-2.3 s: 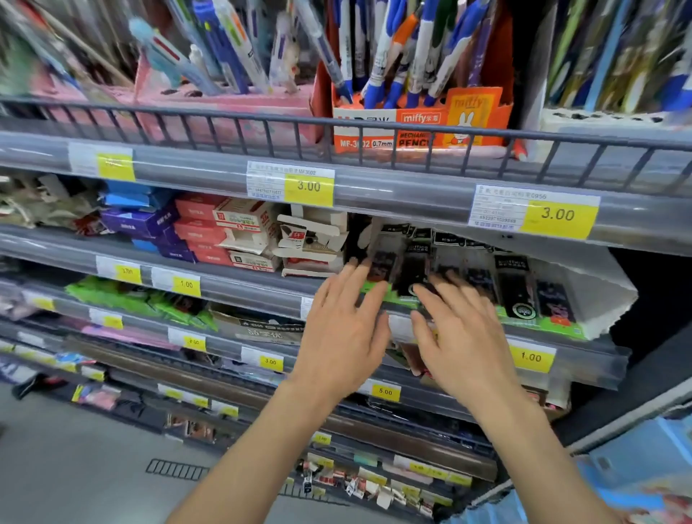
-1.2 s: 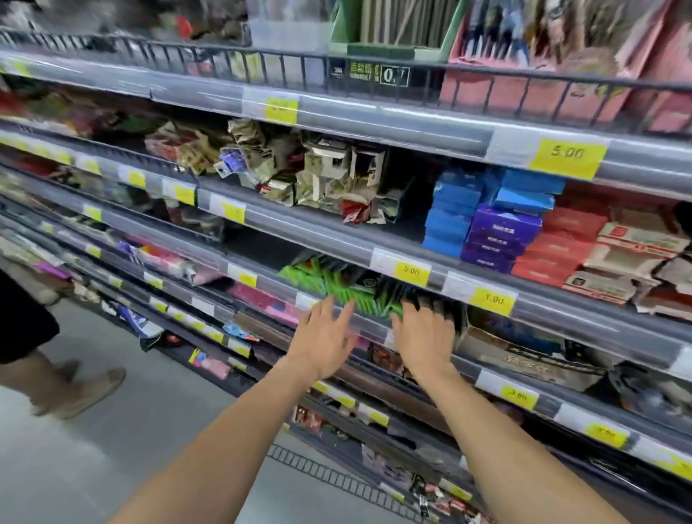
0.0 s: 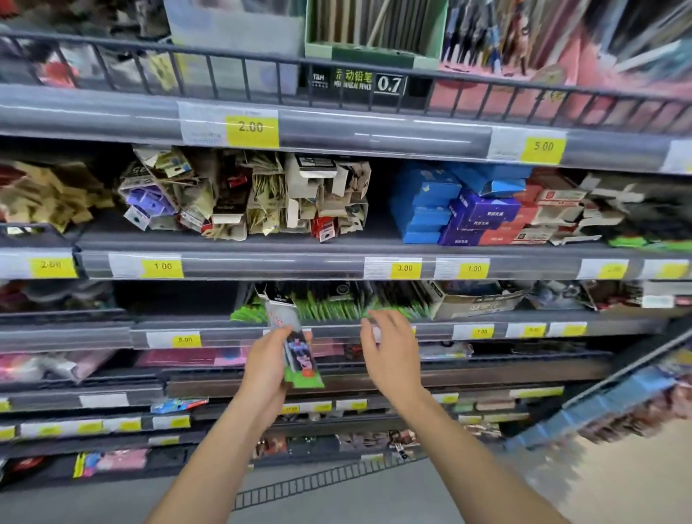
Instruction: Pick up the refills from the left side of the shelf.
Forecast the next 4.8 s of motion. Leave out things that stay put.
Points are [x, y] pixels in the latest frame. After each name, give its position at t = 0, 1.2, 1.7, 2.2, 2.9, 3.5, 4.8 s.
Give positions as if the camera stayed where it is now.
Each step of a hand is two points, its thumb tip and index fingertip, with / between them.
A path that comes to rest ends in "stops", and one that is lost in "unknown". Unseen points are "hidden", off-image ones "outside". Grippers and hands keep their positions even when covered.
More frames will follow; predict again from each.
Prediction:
bunch of green-ended refill packs: [292, 340] [261, 355] [185, 364] [185, 350] [186, 331] [185, 337] [222, 335]
left hand: [291, 330]/[307, 334] [280, 342]/[283, 339] [194, 351]/[204, 349] [195, 344]/[205, 346] [204, 314]/[205, 315] [194, 320]/[202, 324] [224, 320]/[238, 322]
right hand: [368, 320]/[369, 312] [329, 359]/[321, 351] [231, 321]/[250, 301] [259, 325]/[254, 321] [205, 341]/[206, 333] [279, 306]/[283, 316] [283, 305]/[289, 300]

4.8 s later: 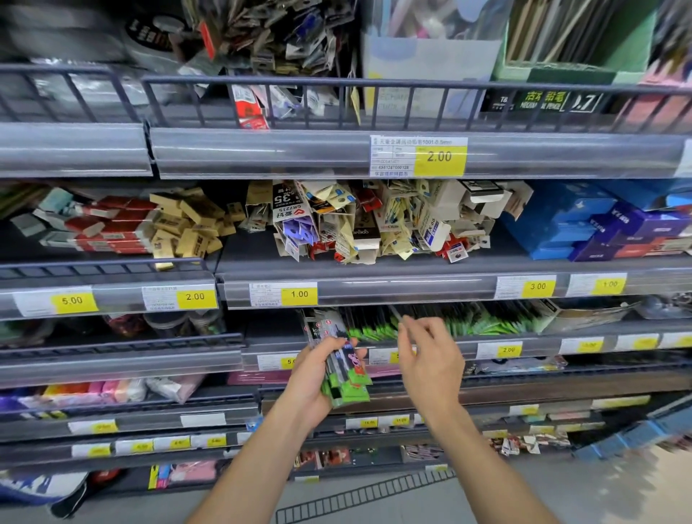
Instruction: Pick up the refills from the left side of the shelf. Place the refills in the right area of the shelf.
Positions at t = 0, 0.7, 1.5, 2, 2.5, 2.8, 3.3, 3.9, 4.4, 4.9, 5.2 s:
bunch of green-ended refill packs: [339, 359] [327, 369] [359, 368] [496, 455] outside outside outside outside outside outside outside
left hand: [346, 344]/[352, 344] [347, 364]/[334, 356] [378, 357]/[375, 357] [518, 479]/[516, 457] outside outside outside outside outside outside outside
right hand: [407, 328]/[409, 322] [388, 324]/[400, 323] [382, 396]/[374, 397] [518, 503]/[530, 486] outside outside outside outside outside outside outside

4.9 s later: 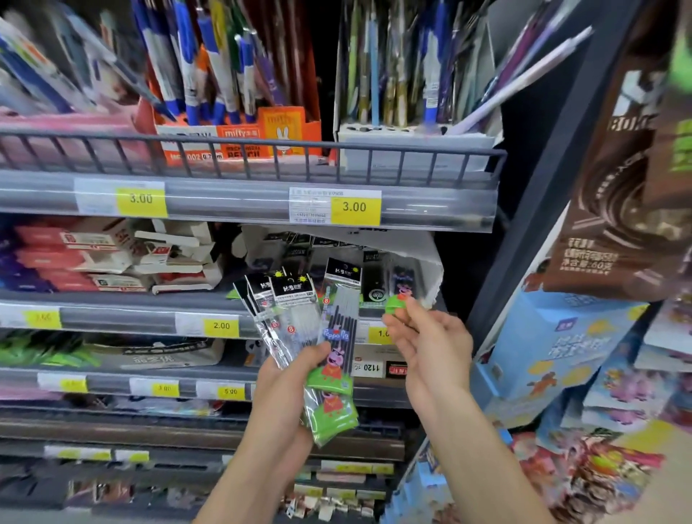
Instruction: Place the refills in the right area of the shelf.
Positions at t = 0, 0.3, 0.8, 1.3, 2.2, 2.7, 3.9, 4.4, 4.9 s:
bunch of green-ended refill packs: [308, 346] [315, 339] [325, 349] [314, 334] [290, 330] [293, 337] [277, 338] [248, 347] [254, 338]
cartoon pig refill pack: hidden hidden hidden [345, 331] [377, 283] [369, 278] stops
black Looffice refill pack: hidden hidden hidden hidden hidden hidden [282, 343] [241, 351] [247, 340]
left hand: [336, 352]/[322, 336] [344, 338]/[335, 327] [332, 344]/[344, 335] [340, 332]/[333, 314] [320, 327]/[318, 313] [314, 326]/[319, 319] [301, 329]/[307, 330] [265, 335]/[275, 338] [268, 320]/[280, 325]
right hand: [407, 300]/[414, 305] [390, 314]/[392, 321] [356, 360]/[353, 332] [354, 378]/[357, 354] [378, 293]/[377, 301] [381, 302]/[381, 303] [327, 352]/[320, 356] [352, 285]/[366, 285] [325, 295]/[342, 285]

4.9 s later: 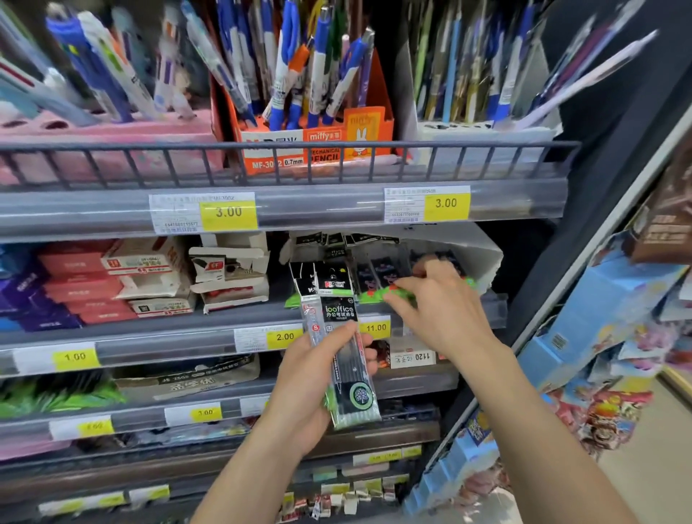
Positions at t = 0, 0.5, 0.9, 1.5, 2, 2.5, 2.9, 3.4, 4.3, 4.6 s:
bunch of green-ended refill packs: [338, 344] [351, 327] [351, 314] [330, 321] [332, 323] [338, 325] [334, 307] [300, 324] [305, 271] [314, 269]
black Looffice refill pack: [346, 346] [372, 328] [383, 308] [385, 284] [372, 266] [376, 267] [376, 267] hidden hidden hidden
left hand: [354, 323]/[358, 326] [360, 322]/[383, 317] [367, 314]/[368, 301] [355, 306]/[355, 310] [347, 303]/[348, 309] [335, 320]/[345, 302] [324, 316]/[345, 309] [303, 325]/[315, 318] [315, 284]/[316, 265] [334, 295]/[322, 299]
right hand: [388, 291]/[397, 280] [387, 290]/[382, 281] [406, 305]/[395, 298] [396, 299]/[399, 275] [371, 276]/[389, 281] [378, 290]/[383, 277] [355, 342]/[362, 306] [360, 277]/[376, 256] [353, 276]/[353, 277] [349, 272]/[348, 270]

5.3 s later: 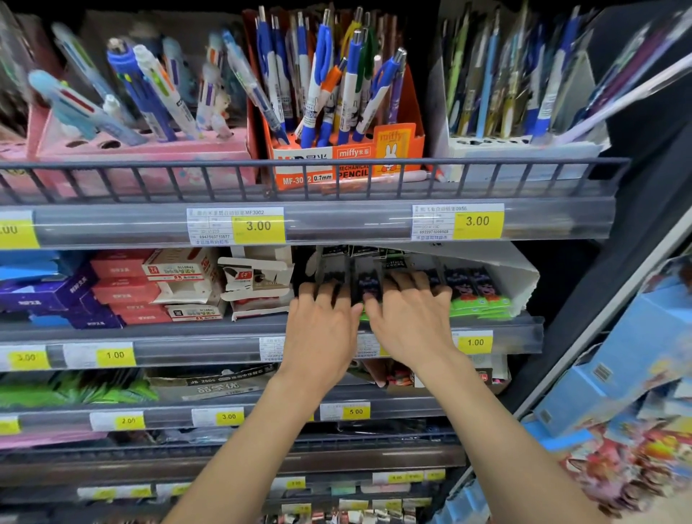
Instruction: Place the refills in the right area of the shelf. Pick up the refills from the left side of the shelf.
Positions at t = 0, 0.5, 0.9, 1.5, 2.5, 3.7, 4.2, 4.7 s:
second bunch of green-ended refill packs: hidden hidden hidden hidden [46, 387] outside outside outside
left hand: [352, 305]/[339, 306] [375, 311]/[377, 296] [366, 318]/[360, 298] [133, 473]/[123, 448] [44, 432]/[51, 382] outside outside outside
right hand: [373, 293]/[389, 316] [397, 308]/[408, 321] [397, 307]/[404, 314] [211, 450]/[210, 442] [73, 386]/[85, 402] [68, 391]/[116, 381] [73, 383]/[99, 386] [4, 418]/[5, 417]

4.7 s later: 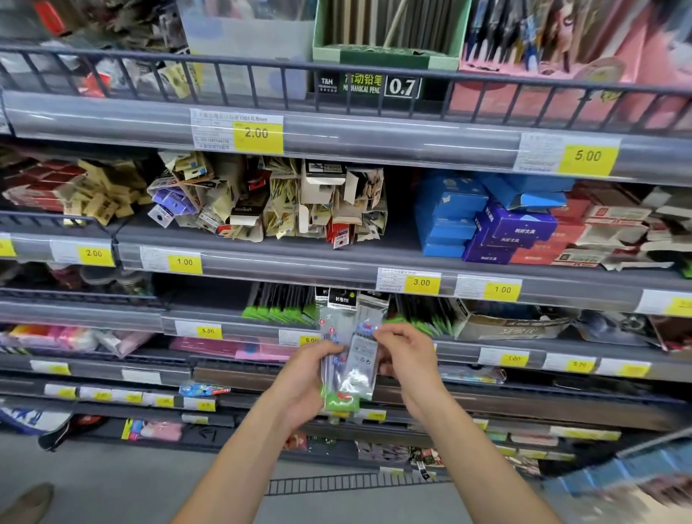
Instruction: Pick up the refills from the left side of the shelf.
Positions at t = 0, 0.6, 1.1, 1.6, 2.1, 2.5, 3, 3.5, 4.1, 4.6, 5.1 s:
second bunch of green-ended refill packs: [346, 351] [340, 352] [326, 354] [347, 344] [367, 342] [346, 345] [293, 348] [286, 350] [346, 335] [367, 369] [559, 474]
left hand: [347, 350]/[361, 352] [350, 353]/[358, 354] [334, 359]/[339, 354] [353, 350]/[355, 348] [370, 339]/[380, 341] [349, 335]/[352, 333] [321, 359]/[320, 349] [315, 360]/[312, 350] [361, 317]/[367, 323] [391, 377]/[391, 372] [575, 520]/[567, 496]
right hand: [376, 334]/[374, 333] [397, 328]/[379, 338] [388, 312]/[394, 319] [427, 334]/[421, 339] [396, 358]/[392, 375] [377, 367]/[376, 387] [369, 324]/[379, 315] [385, 315]/[382, 331] [381, 367]/[382, 358] [394, 397]/[396, 383] outside

